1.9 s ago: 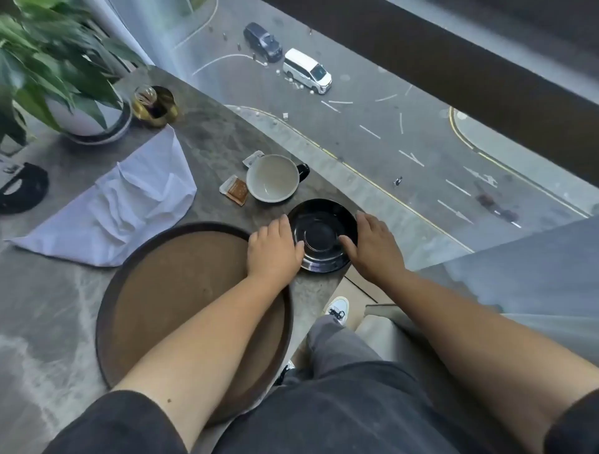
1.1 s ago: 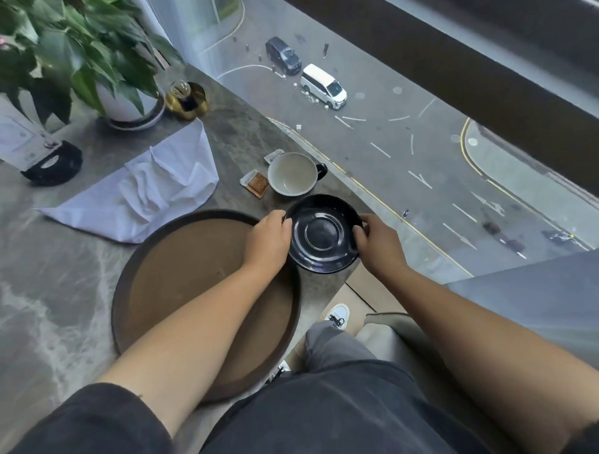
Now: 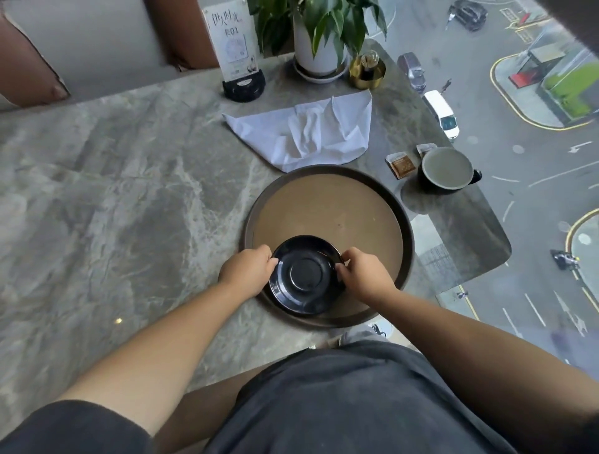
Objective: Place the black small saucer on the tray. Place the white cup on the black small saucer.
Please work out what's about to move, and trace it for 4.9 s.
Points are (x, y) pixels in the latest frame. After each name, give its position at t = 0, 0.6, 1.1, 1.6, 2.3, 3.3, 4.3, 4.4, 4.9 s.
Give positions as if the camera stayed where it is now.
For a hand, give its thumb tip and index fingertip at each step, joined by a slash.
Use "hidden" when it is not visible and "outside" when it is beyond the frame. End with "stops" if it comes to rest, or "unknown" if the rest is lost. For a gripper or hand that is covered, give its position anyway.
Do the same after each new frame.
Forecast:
small black saucer: (305, 274) (305, 276) (302, 287) stops
white cup with black exterior: (446, 169) (446, 169) (446, 169) (446, 169) (444, 171) (428, 162) (307, 262) (306, 266) (304, 270)
left hand: (273, 255)/(262, 262) (275, 258)/(261, 265) (333, 226)/(322, 189) (422, 198)/(411, 157) (432, 190)/(426, 155) (415, 184)/(411, 141) (298, 291)/(279, 244) (296, 295)/(277, 247) (294, 298)/(276, 252)
right hand: (338, 262)/(343, 260) (337, 263)/(342, 262) (370, 225)/(389, 198) (447, 203)/(477, 176) (447, 197)/(466, 158) (434, 193)/(448, 147) (322, 293)/(326, 235) (321, 296)/(325, 239) (318, 299)/(323, 243)

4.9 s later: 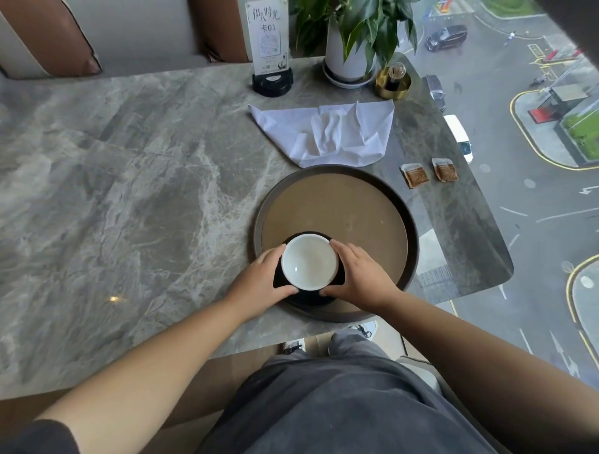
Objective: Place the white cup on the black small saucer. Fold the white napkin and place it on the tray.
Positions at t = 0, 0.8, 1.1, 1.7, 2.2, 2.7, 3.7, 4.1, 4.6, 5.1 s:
white cloth napkin: (329, 133) (329, 133) (329, 133) (329, 133) (331, 135) (338, 111) (319, 149) stops
left hand: (297, 287)/(285, 241) (302, 275)/(281, 226) (311, 214)/(298, 180) (328, 133)/(316, 133) (312, 120)/(307, 125) (242, 123)/(245, 117) (234, 124)/(235, 129) (237, 128)/(238, 132) (247, 136)/(238, 124) (285, 160)/(272, 146)
right hand: (320, 292)/(331, 239) (328, 272)/(345, 225) (362, 208)/(373, 185) (373, 122)/(378, 117) (350, 107)/(358, 121) (434, 88)/(428, 103) (393, 99)/(397, 111) (388, 108)/(391, 117) (390, 109)/(398, 115) (389, 131)/(392, 134)

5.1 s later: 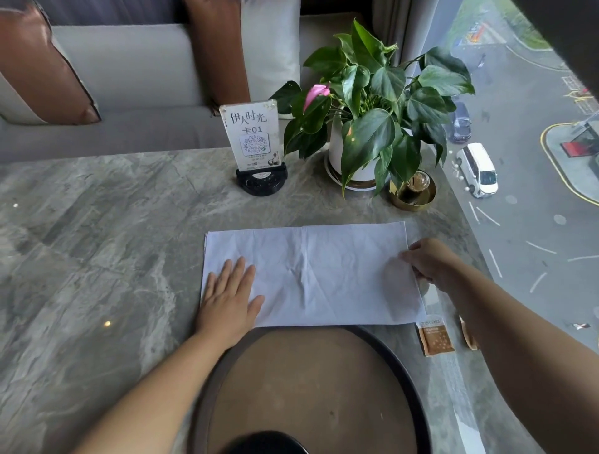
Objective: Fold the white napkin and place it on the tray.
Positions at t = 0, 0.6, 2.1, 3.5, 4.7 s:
white cloth napkin: (311, 274) (323, 258) (263, 267) (262, 252) (299, 261)
left hand: (260, 295)/(248, 265) (269, 274)/(258, 245) (215, 289)/(210, 265) (278, 303)/(263, 279) (245, 255)/(240, 266)
right hand: (402, 257)/(406, 265) (410, 237)/(409, 241) (243, 238)/(247, 247) (318, 242)/(325, 240) (327, 220)/(330, 220)

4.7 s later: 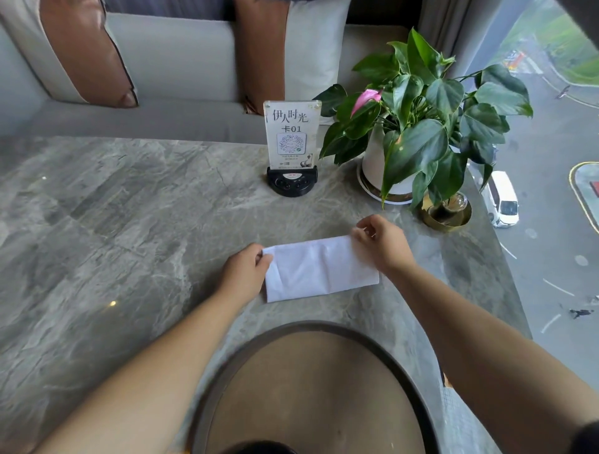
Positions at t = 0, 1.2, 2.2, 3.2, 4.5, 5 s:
white cloth napkin: (320, 268) (323, 266) (344, 263) (336, 283) (396, 382) outside
left hand: (267, 254)/(261, 265) (306, 284)/(298, 247) (324, 285)/(320, 250) (311, 273)/(315, 251) (370, 350)/(376, 348) outside
right hand: (355, 229)/(358, 229) (369, 253)/(374, 262) (385, 249)/(390, 258) (330, 308)/(329, 305) (429, 387)/(419, 384) outside

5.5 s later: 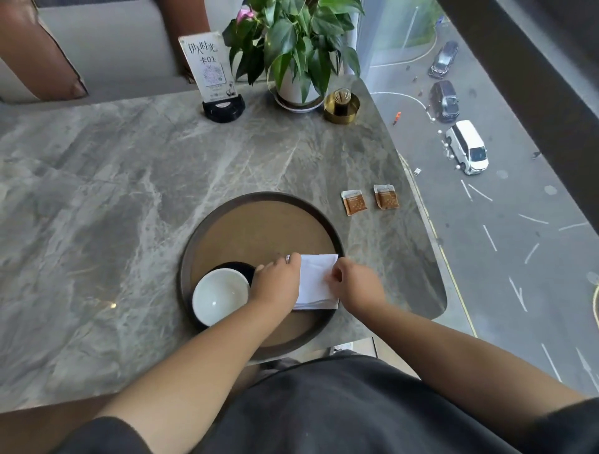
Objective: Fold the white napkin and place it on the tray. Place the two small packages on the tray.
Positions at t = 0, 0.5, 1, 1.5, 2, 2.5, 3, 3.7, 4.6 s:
small brown and white packet: (353, 202) (353, 202) (353, 202) (353, 202) (353, 202) (354, 200) (385, 198) (385, 195) (335, 205)
small brown and white packet: (386, 197) (386, 197) (386, 197) (386, 197) (386, 197) (386, 197) (386, 197) (387, 192) (336, 201)
left hand: (288, 275)/(289, 261) (290, 282)/(288, 272) (307, 314)/(299, 272) (317, 242)/(298, 211) (328, 243)/(312, 216) (328, 244)/(311, 217) (328, 244)/(312, 217) (328, 242)/(312, 217) (325, 203)/(326, 200)
right hand: (336, 276)/(339, 280) (324, 289)/(335, 280) (323, 297)/(330, 286) (369, 246)/(374, 244) (369, 202)/(375, 213) (356, 197)/(362, 203) (388, 195)/(395, 199) (389, 192)/(394, 195) (343, 196)/(343, 200)

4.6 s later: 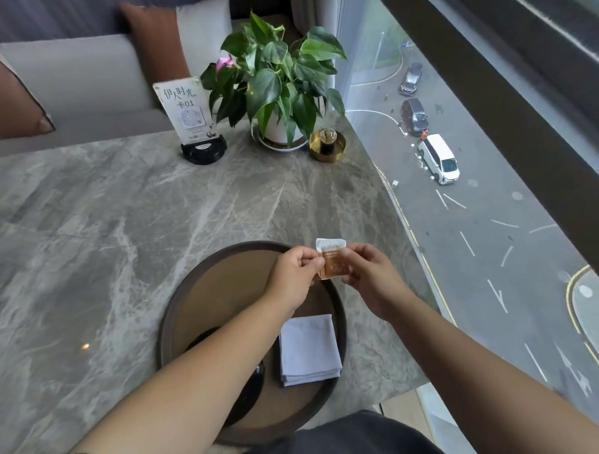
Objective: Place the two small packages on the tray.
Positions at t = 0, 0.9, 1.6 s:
small brown and white packet: (330, 259) (294, 291) (294, 291)
small brown and white packet: (331, 256) (296, 288) (295, 288)
left hand: (320, 259)/(322, 257) (286, 284)/(284, 292) (285, 282)/(278, 295)
right hand: (340, 252)/(340, 255) (302, 283)/(305, 293) (307, 282)/(317, 298)

